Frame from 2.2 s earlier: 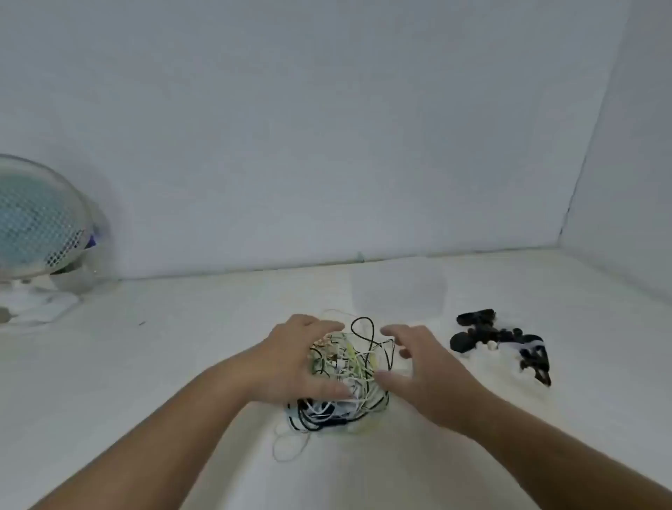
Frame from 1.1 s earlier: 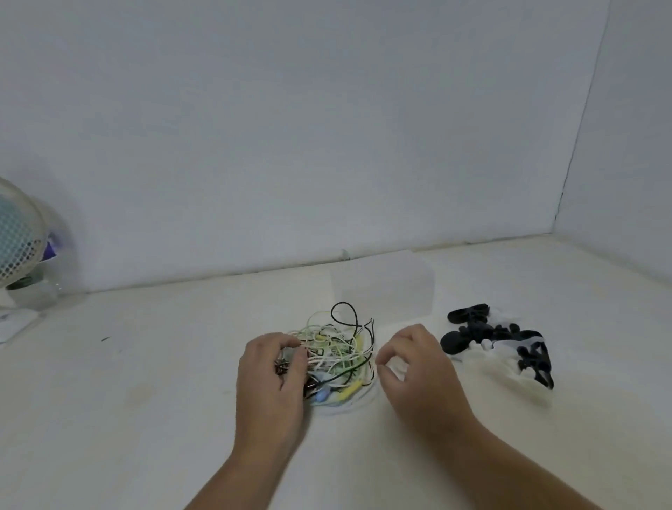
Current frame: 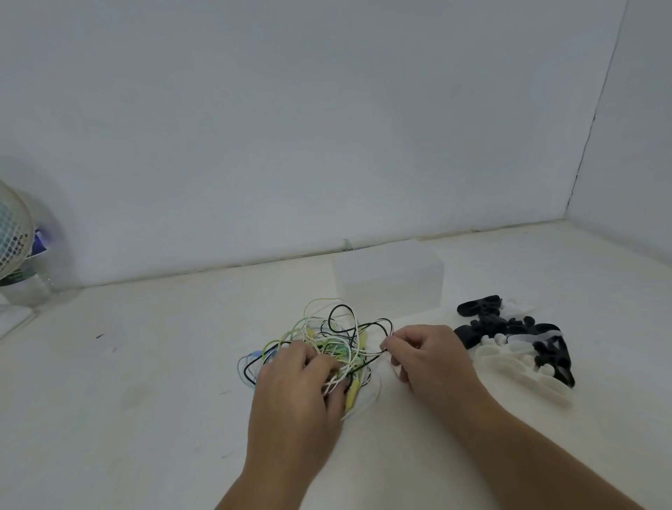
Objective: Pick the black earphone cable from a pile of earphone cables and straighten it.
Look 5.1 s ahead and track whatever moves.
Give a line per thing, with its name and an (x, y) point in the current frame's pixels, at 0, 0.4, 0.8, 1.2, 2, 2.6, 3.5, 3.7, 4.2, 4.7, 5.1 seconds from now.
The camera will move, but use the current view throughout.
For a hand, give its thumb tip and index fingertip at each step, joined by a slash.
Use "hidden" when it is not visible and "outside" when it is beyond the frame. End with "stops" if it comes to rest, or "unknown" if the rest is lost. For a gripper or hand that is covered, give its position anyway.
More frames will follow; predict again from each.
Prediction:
tangled pile of colored earphone cables: (320, 358) (320, 356) (287, 360) (251, 374) (251, 374) (226, 380) (248, 376) (246, 377) (255, 376) (258, 372) (275, 351)
black-and-white earphone cable: (376, 339) (386, 327) (379, 324) (393, 321) (419, 283) (406, 292) (438, 293) (438, 316) (444, 333) (413, 296) (448, 283)
left hand: (342, 383)/(338, 375) (325, 380)/(314, 371) (241, 364)/(250, 350) (381, 362)/(373, 328) (366, 374)/(363, 317) (291, 330)/(303, 338) (304, 373)/(299, 331) (307, 376)/(303, 332) (322, 382)/(336, 342) (300, 331)/(308, 327) (247, 311)/(250, 311)
right hand: (392, 345)/(399, 364) (407, 319)/(401, 328) (418, 311)/(410, 317) (414, 303)/(409, 318) (425, 285)/(404, 353) (464, 280)/(455, 306) (487, 272)/(489, 292) (481, 301)/(473, 311) (368, 356)/(338, 323) (434, 295)/(422, 296) (514, 270)/(526, 273)

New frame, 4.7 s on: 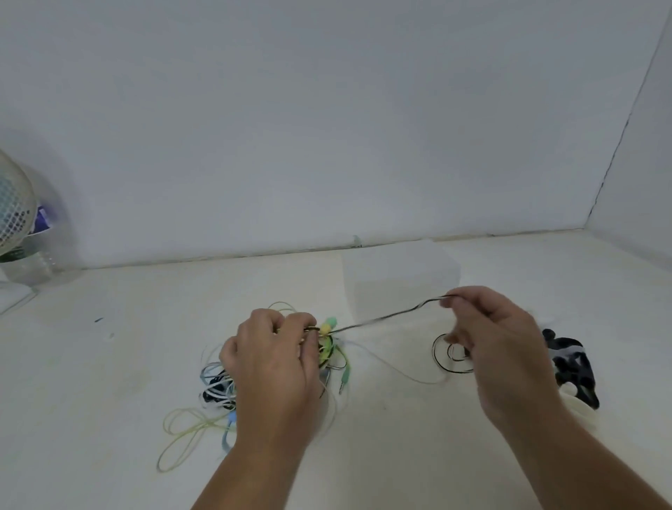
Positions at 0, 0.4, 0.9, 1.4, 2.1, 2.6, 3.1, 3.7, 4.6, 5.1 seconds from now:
tangled pile of colored earphone cables: (262, 373) (281, 351) (287, 347) (286, 350) (299, 355) (308, 349) (297, 328) (302, 345) (290, 349) (290, 354)
black-and-white earphone cable: (430, 301) (469, 289) (430, 378) (463, 365) (429, 323) (450, 273) (418, 363) (450, 351) (487, 353) (492, 359)
left hand: (307, 330)/(315, 326) (252, 304)/(255, 305) (272, 312)/(273, 318) (269, 304)/(267, 311) (209, 330)/(205, 297) (313, 310)/(302, 292) (320, 374)/(282, 301) (332, 342)/(335, 330) (349, 343)/(349, 341) (328, 319)/(332, 329)
right hand: (453, 301)/(440, 301) (543, 280)/(556, 284) (456, 330)/(467, 297) (310, 372)/(323, 394) (411, 305)/(420, 321) (465, 275)/(472, 299) (409, 319)/(412, 356) (457, 277)/(454, 301) (363, 343)/(377, 368) (371, 346)/(368, 337)

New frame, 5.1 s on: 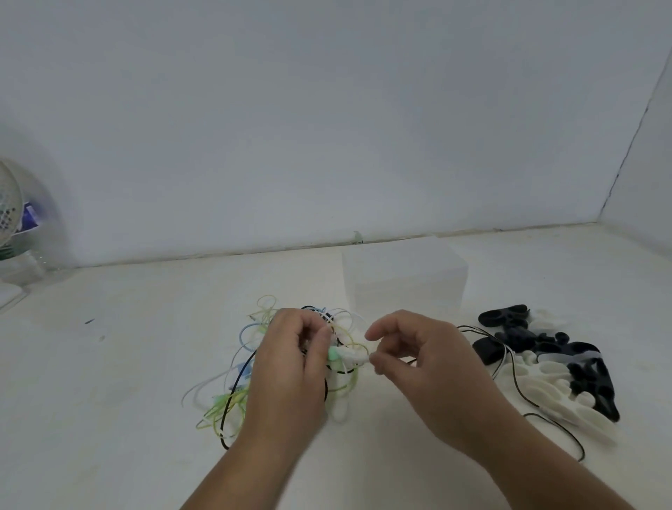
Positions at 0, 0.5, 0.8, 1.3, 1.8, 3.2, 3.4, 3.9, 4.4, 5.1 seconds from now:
tangled pile of colored earphone cables: (284, 363) (295, 351) (313, 349) (315, 352) (331, 348) (339, 361) (341, 361) (346, 360) (342, 370) (344, 376)
black-and-white earphone cable: (502, 368) (455, 381) (450, 361) (451, 361) (487, 366) (460, 402) (463, 402) (467, 399) (472, 396) (481, 396)
left hand: (324, 324)/(329, 336) (238, 297)/(253, 284) (199, 319)/(201, 291) (265, 286)/(266, 258) (336, 330)/(333, 307) (325, 320)/(339, 308) (334, 325)/(343, 328) (382, 333)/(343, 344) (336, 313)/(295, 342) (328, 329)/(330, 329)
right hand: (371, 354)/(367, 345) (402, 318)/(410, 343) (474, 262)/(458, 284) (475, 267)/(459, 279) (544, 239)/(535, 251) (408, 317)/(399, 333) (414, 306)/(412, 331) (422, 291)/(420, 325) (451, 287)/(450, 314) (430, 296)/(427, 328)

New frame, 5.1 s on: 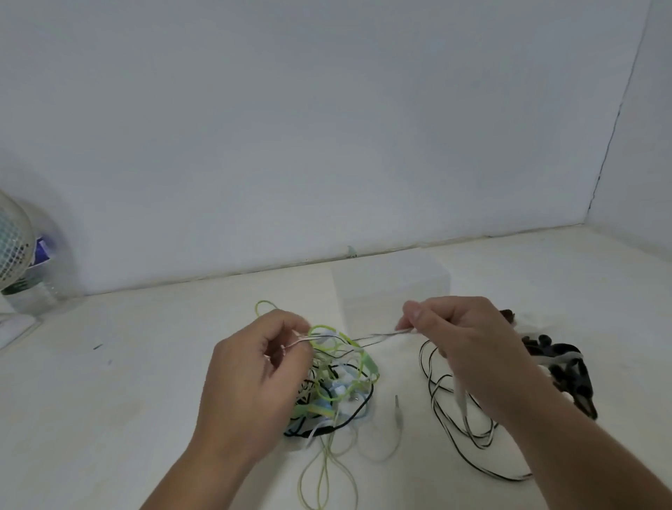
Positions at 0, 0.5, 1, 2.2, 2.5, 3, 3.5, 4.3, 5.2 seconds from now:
tangled pile of colored earphone cables: (328, 387) (328, 384) (295, 365) (257, 389) (279, 416) (270, 390) (302, 396) (297, 396) (318, 403)
black-and-white earphone cable: (452, 400) (458, 400) (457, 388) (430, 385) (433, 388) (452, 387) (454, 387) (458, 388) (469, 387)
left hand: (308, 343)/(312, 343) (308, 328)/(317, 330) (179, 277)/(177, 282) (275, 259)/(254, 245) (264, 255)/(261, 299) (218, 279)/(236, 282) (349, 361)/(342, 338) (294, 387)/(292, 378) (334, 371)/(320, 370)
right hand: (405, 308)/(404, 338) (413, 313)/(412, 313) (460, 273)/(463, 312) (407, 351)/(415, 355) (407, 334)/(419, 335) (442, 311)/(444, 315) (473, 280)/(457, 300) (497, 269)/(506, 286) (551, 248)/(557, 277)

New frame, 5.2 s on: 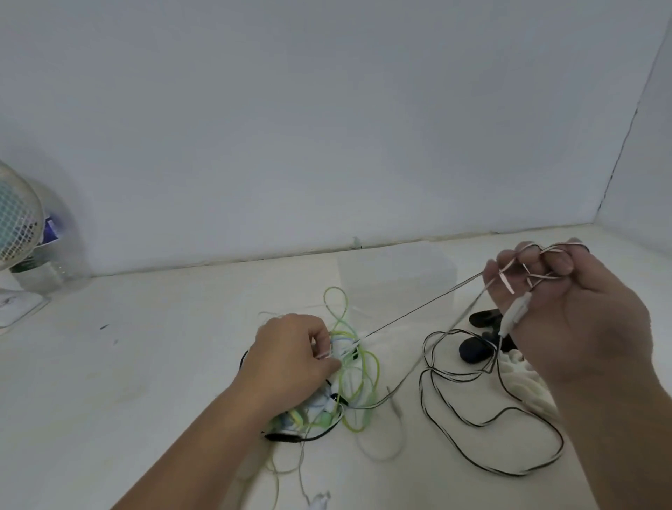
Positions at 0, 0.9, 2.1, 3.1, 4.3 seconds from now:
tangled pile of colored earphone cables: (320, 389) (319, 403) (291, 381) (268, 370) (268, 370)
black-and-white earphone cable: (472, 379) (469, 377) (480, 386) (485, 388) (476, 394)
left hand: (338, 358)/(324, 357) (340, 359)/(356, 372) (263, 331)/(286, 328) (344, 267)/(352, 268) (412, 339)/(372, 380)
right hand: (563, 243)/(567, 272) (516, 256)/(537, 284) (520, 266)/(538, 280) (479, 273)/(504, 295) (505, 338)/(482, 328)

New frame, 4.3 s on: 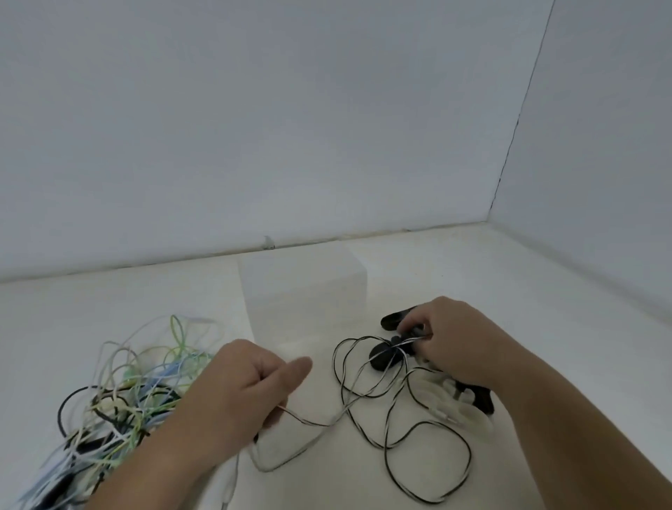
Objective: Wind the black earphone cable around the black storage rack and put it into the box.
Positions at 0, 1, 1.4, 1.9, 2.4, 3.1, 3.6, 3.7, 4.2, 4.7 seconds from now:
black-and-white earphone cable: (383, 410) (355, 410) (358, 415) (358, 414) (355, 413) (352, 409) (353, 411) (353, 409) (358, 407) (354, 401)
black oblong cable storage rack: (396, 350) (300, 340) (324, 361) (325, 358) (320, 354) (331, 347) (326, 346) (322, 350) (320, 352) (311, 347)
left hand: (310, 363)/(266, 415) (299, 351)/(308, 328) (322, 348)/(334, 338) (312, 358)/(327, 334) (302, 340)/(316, 323) (306, 334)/(310, 322) (324, 363)/(313, 330) (322, 364)/(311, 334) (315, 364)/(312, 326) (307, 361)/(300, 322)
right hand: (413, 341)/(392, 333) (375, 363)/(328, 340) (357, 345)/(331, 346) (361, 344)/(343, 346) (342, 349)/(340, 354) (337, 329)/(338, 339) (332, 331)/(333, 343) (335, 330)/(334, 342) (356, 315)/(361, 333) (358, 323)/(371, 336)

